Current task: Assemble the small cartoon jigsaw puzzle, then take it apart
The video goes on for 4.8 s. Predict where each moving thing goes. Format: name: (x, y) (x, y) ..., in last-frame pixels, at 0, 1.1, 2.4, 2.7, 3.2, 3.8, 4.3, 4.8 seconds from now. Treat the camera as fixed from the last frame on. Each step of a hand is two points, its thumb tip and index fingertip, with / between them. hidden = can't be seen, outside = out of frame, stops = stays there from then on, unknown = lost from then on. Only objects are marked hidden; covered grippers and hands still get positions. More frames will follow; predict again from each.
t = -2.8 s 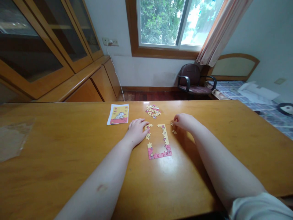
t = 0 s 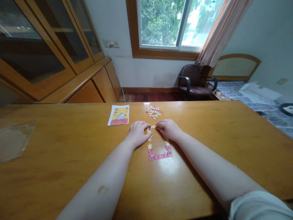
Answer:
left hand: (152, 133)/(151, 127) (152, 133)/(152, 128) (149, 130)/(151, 128) (149, 130)/(151, 128) (147, 128)/(150, 127) (147, 128)/(150, 126) (149, 129)/(150, 126) (148, 130)/(151, 127)
right hand: (157, 128)/(155, 129) (162, 126)/(159, 126) (161, 126)/(157, 127) (161, 127)/(157, 128) (173, 128)/(173, 127) (175, 135)/(175, 134) stops

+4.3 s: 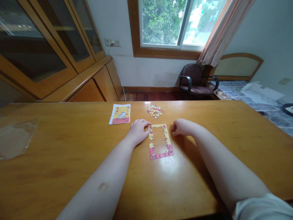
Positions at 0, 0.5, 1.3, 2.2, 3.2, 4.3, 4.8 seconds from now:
yellow jigsaw edge piece: (174, 131) (173, 131) (152, 139) (151, 141) stops
right hand: (175, 135)/(174, 133) (176, 135)/(174, 133) (154, 140)/(153, 140) (154, 141)/(150, 143) (154, 140)/(151, 141) (152, 141)/(151, 142) (151, 142)/(150, 143)

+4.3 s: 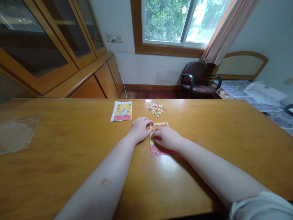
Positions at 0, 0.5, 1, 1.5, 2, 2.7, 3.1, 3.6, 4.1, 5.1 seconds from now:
left hand: (152, 128)/(154, 124) (152, 128)/(153, 125) (152, 128)/(153, 124) (152, 128)/(154, 124) (151, 133)/(155, 123) (151, 131)/(154, 124) (152, 129)/(153, 123) (152, 127)/(152, 122) (150, 117)/(150, 117) (152, 116)/(154, 114)
right hand: (154, 139)/(152, 140) (153, 140)/(151, 141) (152, 147)/(152, 144) (164, 123)/(164, 125) (167, 117)/(170, 125) (166, 117)/(168, 124) (166, 117)/(167, 122) (162, 119)/(161, 110) (167, 111)/(164, 107) (164, 114)/(160, 112)

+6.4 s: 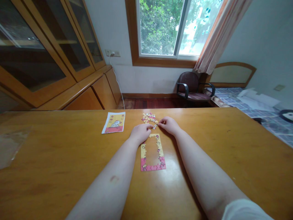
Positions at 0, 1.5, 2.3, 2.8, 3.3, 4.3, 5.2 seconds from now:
left hand: (149, 129)/(153, 127) (149, 129)/(153, 128) (147, 126)/(150, 124) (145, 126)/(148, 123) (144, 126)/(147, 122) (149, 127)/(147, 121) (148, 126)/(148, 123)
right hand: (158, 124)/(160, 125) (163, 122)/(159, 123) (159, 123)/(156, 123) (154, 125)/(155, 125) (156, 125)/(153, 125) (151, 127)/(153, 118) (153, 123)/(154, 121)

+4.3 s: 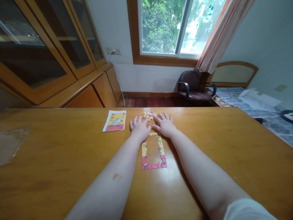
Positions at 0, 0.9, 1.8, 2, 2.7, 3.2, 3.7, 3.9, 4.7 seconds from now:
left hand: (150, 126)/(148, 120) (149, 125)/(149, 121) (146, 124)/(148, 124) (145, 125)/(148, 122) (142, 124)/(144, 123) (147, 125)/(149, 121) (145, 125)/(147, 121) stops
right hand: (152, 126)/(154, 116) (154, 121)/(155, 119) (153, 124)/(151, 122) (153, 125)/(152, 123) (159, 119)/(157, 118) (154, 124)/(150, 122) (164, 119)/(159, 120) (165, 119)/(161, 120) (169, 118)/(165, 119)

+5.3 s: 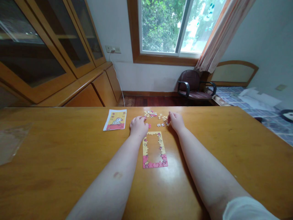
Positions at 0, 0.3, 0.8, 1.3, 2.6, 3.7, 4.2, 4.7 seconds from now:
left hand: (145, 124)/(146, 120) (145, 124)/(146, 119) (148, 124)/(145, 117) (147, 123)/(144, 117) (149, 125)/(150, 119) (153, 127)/(154, 121) (151, 126)/(152, 123) (151, 126)/(152, 124)
right hand: (170, 112)/(168, 121) (166, 113)/(166, 122) (159, 119)/(157, 116) (156, 116)/(157, 111) (156, 118)/(155, 115) (160, 113)/(158, 120) (157, 117)/(154, 121) (159, 116)/(156, 119)

